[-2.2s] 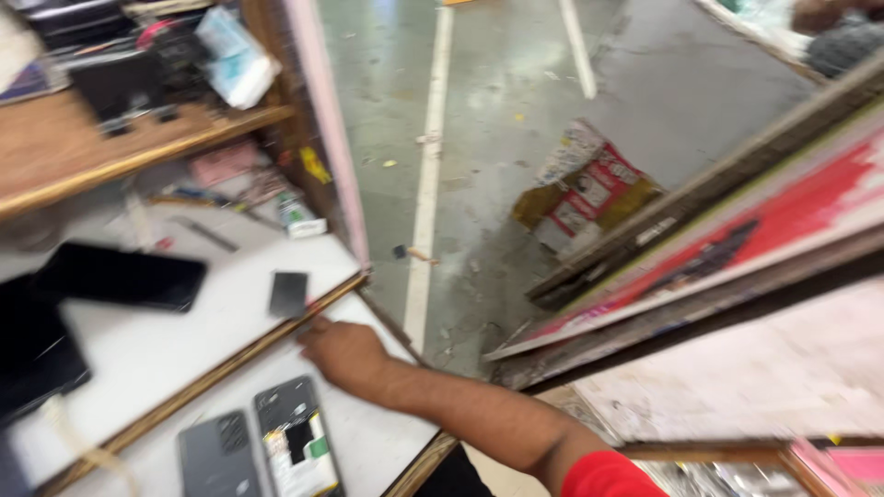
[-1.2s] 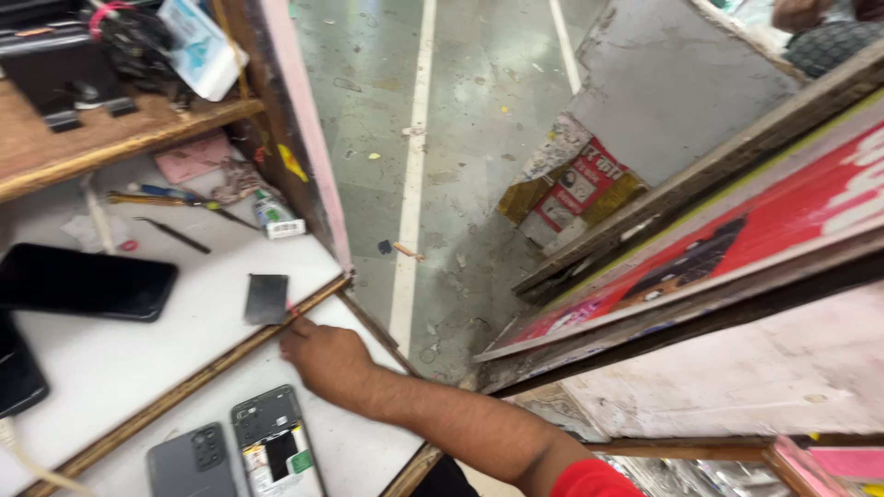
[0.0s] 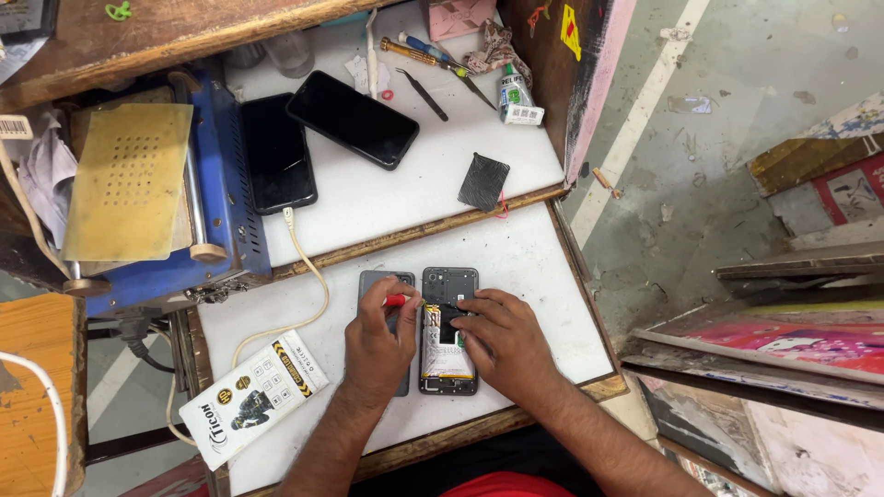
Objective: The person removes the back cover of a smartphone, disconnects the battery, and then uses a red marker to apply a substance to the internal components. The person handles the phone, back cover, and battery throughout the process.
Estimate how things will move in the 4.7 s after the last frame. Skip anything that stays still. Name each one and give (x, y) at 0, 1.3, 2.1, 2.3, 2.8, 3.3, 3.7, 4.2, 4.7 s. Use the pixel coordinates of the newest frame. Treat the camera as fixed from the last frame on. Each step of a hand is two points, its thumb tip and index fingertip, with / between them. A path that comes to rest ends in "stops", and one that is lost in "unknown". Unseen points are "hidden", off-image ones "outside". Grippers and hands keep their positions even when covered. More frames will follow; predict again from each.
red-handled screwdriver: (399, 300) hidden hidden hidden hidden hidden (357, 324) (295, 386) (311, 381)
opened smartphone with exposed battery: (449, 330) (447, 330) (443, 336) (444, 332) (440, 330) (438, 333) (440, 338) (424, 354) (436, 361)
left hand: (417, 302)/(396, 282) (432, 298)/(426, 287) (430, 297)/(427, 280) (421, 301)/(428, 273) (419, 302)/(427, 277) (422, 306)/(428, 280) (376, 318)/(347, 296) (314, 379)/(275, 363) (374, 408)/(347, 356)
right hand: (466, 337)/(458, 322) (470, 332)/(462, 319) (471, 334)/(461, 319) (472, 330)/(461, 317) (471, 331)/(461, 317) (473, 333)/(464, 319) (468, 331)/(460, 314) (443, 314)/(442, 313) (445, 317)/(441, 305)

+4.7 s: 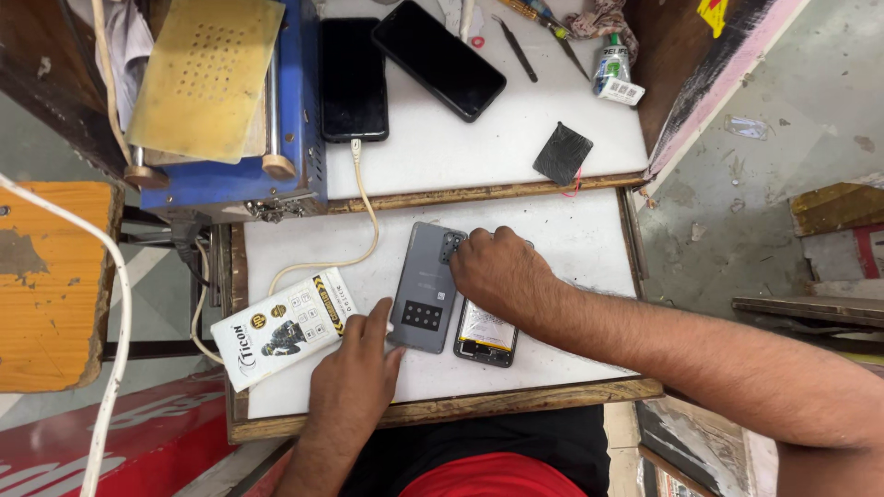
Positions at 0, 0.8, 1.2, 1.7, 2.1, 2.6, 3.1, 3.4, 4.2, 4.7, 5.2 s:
red-handled screwdriver: (355, 314) (377, 313) (430, 296) (486, 260) hidden hidden hidden hidden hidden hidden hidden
opened smartphone with exposed battery: (489, 318) (493, 308) (493, 308) (519, 283) (522, 285) (524, 288) (524, 297) (523, 286) (520, 290) (517, 295) (507, 304)
left hand: (402, 354)/(384, 299) (389, 325)/(381, 284) (442, 300)/(421, 271) (503, 267)/(492, 243) (512, 271)/(515, 260) (502, 273)/(516, 260) (513, 285)/(536, 269) (502, 266)/(518, 250) (515, 264)/(519, 245) (505, 263)/(519, 244) (513, 266)/(519, 248)
right hand: (487, 280)/(486, 267) (439, 282)/(435, 267) (546, 274)/(533, 265) (541, 285)/(529, 271) (544, 285)/(531, 270) (551, 277)/(539, 265) (546, 278)/(542, 257) (551, 272)/(544, 256) (542, 278)/(535, 261) (538, 282)/(533, 259) (537, 285)/(530, 261)

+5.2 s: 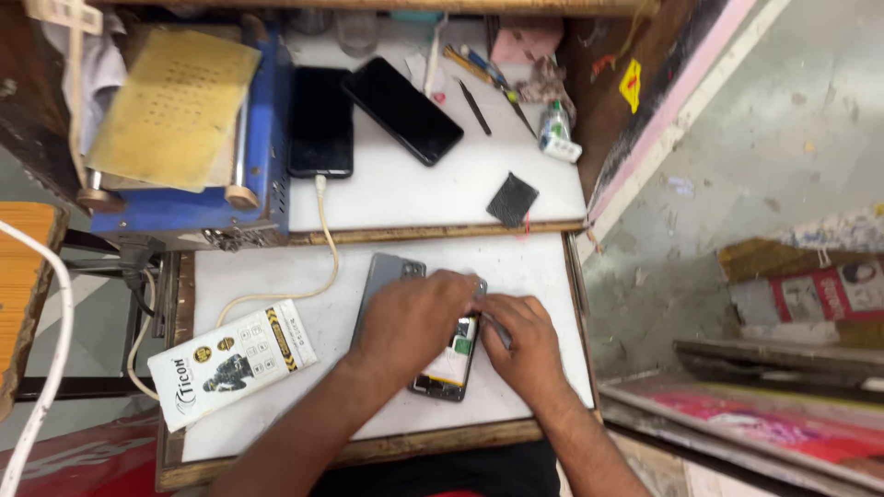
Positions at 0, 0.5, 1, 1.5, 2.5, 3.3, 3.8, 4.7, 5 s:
red-handled screwdriver: hidden (409, 294) (429, 297) (392, 307) (332, 370) (338, 334) (327, 334) hidden hidden
left hand: (461, 305)/(466, 287) (434, 297)/(413, 266) (447, 301)/(430, 272) (408, 309)/(383, 283) (350, 368)/(315, 344) (349, 328)/(318, 295) (341, 332)/(310, 299) (476, 315)/(494, 289) (484, 322)/(508, 301)
right hand: (486, 323)/(479, 299) (482, 323)/(475, 303) (483, 323)/(476, 303) (472, 323)/(462, 307) (465, 310)/(463, 301) (468, 310)/(462, 298) (421, 307)/(416, 297) (499, 317)/(487, 296) (496, 319)/(487, 296)

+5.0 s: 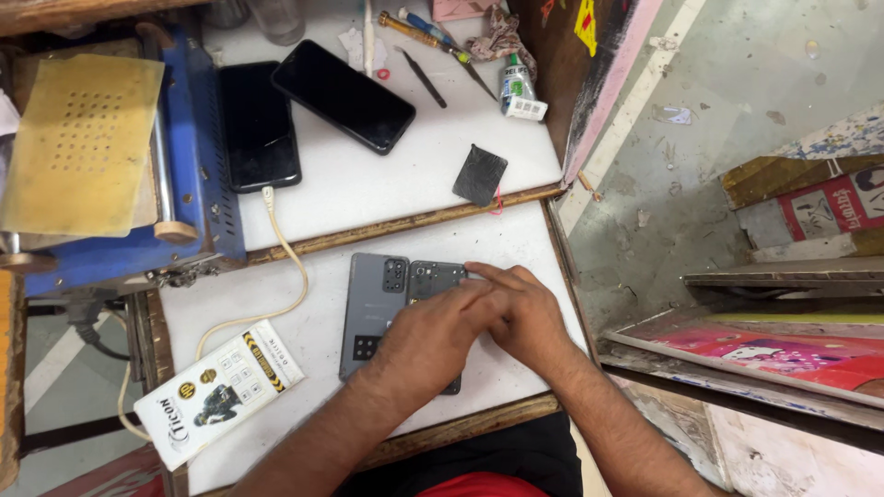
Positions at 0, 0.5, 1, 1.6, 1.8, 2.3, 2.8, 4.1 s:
opened smartphone with exposed battery: (438, 326) (446, 332) (447, 333) (441, 326) (447, 333) (441, 328) (444, 343) (448, 335)
left hand: (468, 316)/(489, 292) (466, 300)/(474, 279) (466, 303)/(482, 285) (469, 312)/(491, 293) (460, 316)/(477, 296) (470, 298)/(474, 282) (466, 304)/(486, 277) (461, 299)/(478, 275)

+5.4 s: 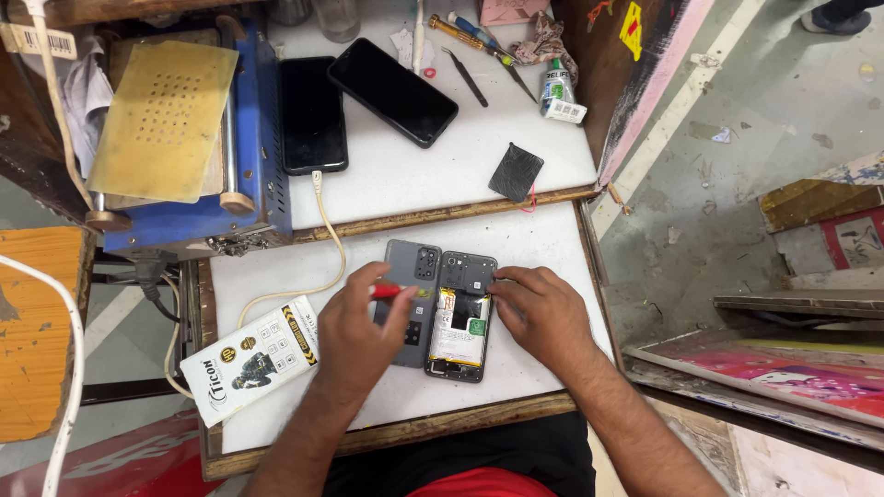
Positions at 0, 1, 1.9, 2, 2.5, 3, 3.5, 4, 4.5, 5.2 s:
red-handled screwdriver: (392, 291) hidden (398, 269) (414, 250) (439, 253) hidden hidden hidden hidden hidden
black smartphone without cable: (392, 92) (392, 92) (392, 92) (392, 92) (392, 92) (383, 90) (409, 75) stops
left hand: (413, 292)/(385, 268) (377, 342)/(357, 295) (410, 279)/(392, 241) (430, 259)/(416, 224) (445, 255)/(441, 230) (454, 257)/(447, 231) (448, 253)/(446, 231) (436, 256)/(442, 240) (442, 260)/(449, 233) (452, 251)/(443, 225)
right hand: (502, 303)/(495, 288) (496, 297)/(493, 284) (494, 258)/(471, 241) (491, 261)/(471, 247) (490, 256)/(474, 246) (396, 138)/(389, 71) (356, 110)/(334, 42) (412, 136)/(379, 92) (495, 257)/(475, 234) (495, 266)/(476, 257)

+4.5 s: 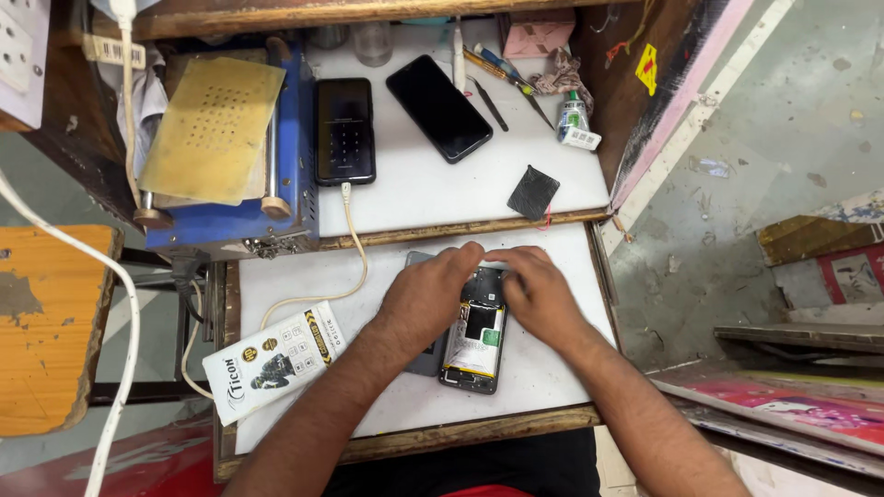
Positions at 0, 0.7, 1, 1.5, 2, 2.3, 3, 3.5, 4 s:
red-handled screwdriver: hidden hidden hidden hidden hidden hidden (391, 299) (350, 323) (350, 335)
opened smartphone with exposed battery: (477, 329) (476, 327) (475, 326) (476, 332) (474, 334) (475, 331) (469, 339) (465, 351) (469, 338)
gray phone back cover: (427, 348) (427, 348) (427, 348) (427, 348) (427, 348) (427, 348) (427, 348) (427, 348) (388, 324)
left hand: (460, 277)/(469, 252) (471, 269)/(465, 244) (468, 273)/(468, 241) (470, 274)/(465, 242) (469, 275)/(469, 246) (468, 276)/(472, 246) (416, 298)/(390, 273) (359, 328)/(352, 300) (362, 334)/(354, 338)
right hand: (511, 277)/(493, 254) (510, 286)/(492, 276) (512, 287)/(493, 279) (503, 284)/(494, 278) (497, 287)/(491, 279) (496, 287)/(489, 275) (451, 316)/(445, 294) (429, 317)/(416, 302) (470, 280)/(460, 266)

